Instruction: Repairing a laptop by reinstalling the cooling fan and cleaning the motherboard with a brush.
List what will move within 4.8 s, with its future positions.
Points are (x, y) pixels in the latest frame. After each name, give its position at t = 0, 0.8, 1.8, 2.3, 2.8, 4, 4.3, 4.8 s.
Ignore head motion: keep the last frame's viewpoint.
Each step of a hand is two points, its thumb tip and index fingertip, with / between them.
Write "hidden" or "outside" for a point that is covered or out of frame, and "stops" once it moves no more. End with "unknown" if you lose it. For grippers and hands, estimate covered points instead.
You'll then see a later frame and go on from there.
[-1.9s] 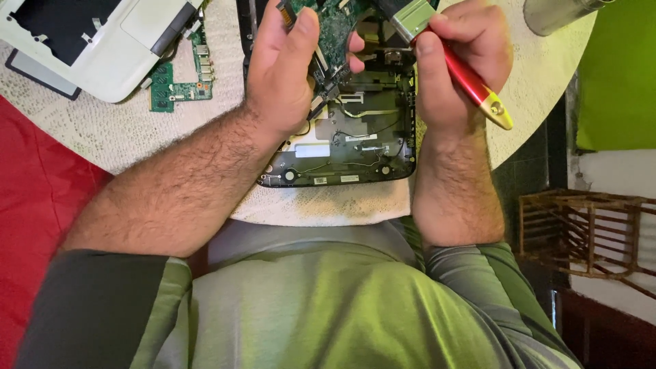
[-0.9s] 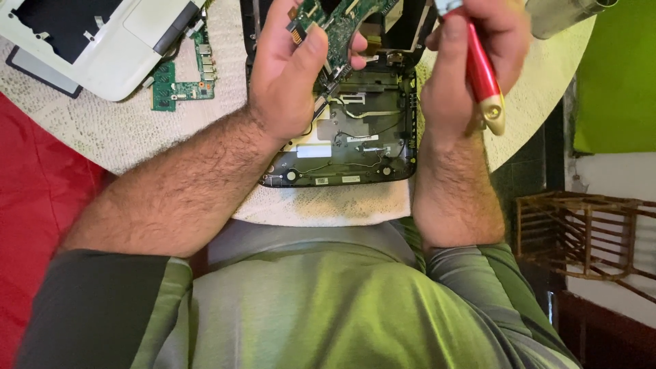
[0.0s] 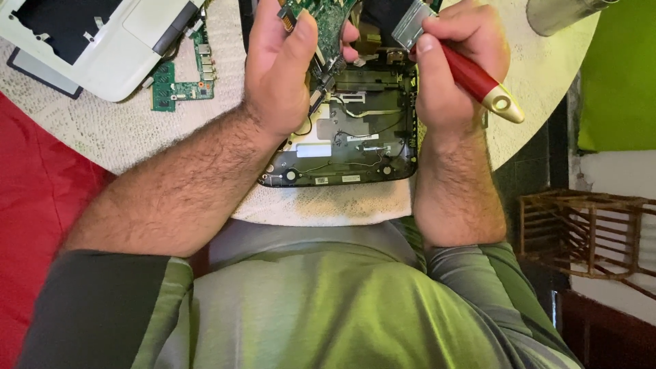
green laptop motherboard: (328, 23) (330, 22) (345, 14) (341, 27) (341, 27) (333, 20) (343, 24) (351, 28)
red-handled paintbrush: (445, 53) (431, 58) (421, 84) (449, 46) (455, 56) (453, 45) (453, 47) (454, 64)
left hand: (311, 20)/outside (316, 20)/outside (324, 24)/outside (322, 27)/outside (323, 33)/outside (315, 25)/outside (324, 24)/outside (341, 39)/outside
right hand: (425, 37)/(434, 31) (409, 41)/(419, 38) (388, 91)/(406, 73) (430, 37)/(448, 32) (444, 41)/(444, 36) (442, 22)/(443, 22) (438, 38)/(447, 31) (429, 64)/(433, 81)

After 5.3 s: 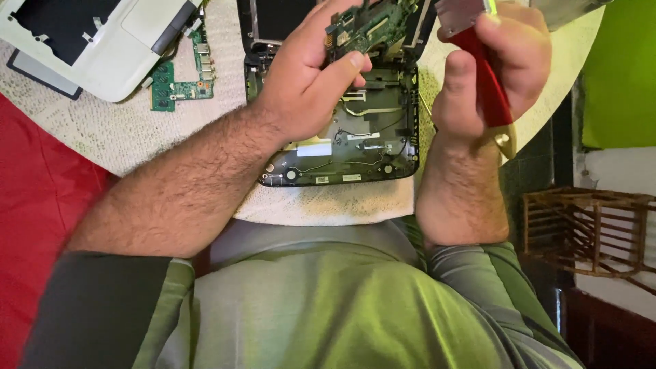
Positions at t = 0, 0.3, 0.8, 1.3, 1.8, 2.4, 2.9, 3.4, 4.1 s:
green laptop motherboard: (371, 27) (365, 30) (391, 48) (377, 31) (381, 35) (377, 39) (374, 37) (336, 21) (358, 26)
red-handled paintbrush: (476, 51) (469, 87) (507, 68) (484, 69) (493, 58) (483, 56) (480, 59) (468, 95) (517, 55)
left hand: (356, 55)/(371, 1) (357, 58)/(377, 3) (363, 77)/(398, 23) (359, 58)/(370, 30) (356, 60)/(378, 7) (354, 52)/(364, 25) (351, 50)/(356, 35) (329, 19)/(343, 24) (333, 29)/(350, 19)
right hand: (464, 52)/(490, 22) (447, 76)/(442, 76) (512, 90)/(511, 67) (477, 73)/(466, 67) (480, 75)/(476, 61) (474, 64)/(469, 58) (475, 63)/(463, 64) (448, 78)/(440, 95) (537, 42)/(523, 59)

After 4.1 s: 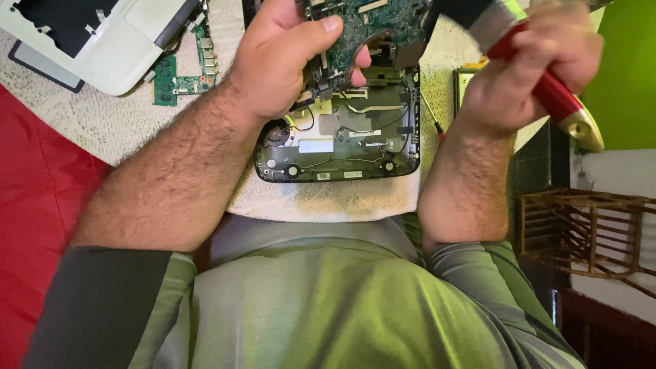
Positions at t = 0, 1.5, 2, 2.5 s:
green laptop motherboard: (364, 23) (373, 34) (368, 63) (388, 80)
red-handled paintbrush: (521, 53) (511, 27) (468, 62) (464, 79)
left hand: (339, 26)/(355, 16) (331, 16)/(367, 23) (333, 13)/(379, 14) (343, 38)/(391, 33)
right hand: (540, 40)/(526, 57) (522, 55)/outside (512, 96)/(462, 44) (533, 126)/(475, 64)

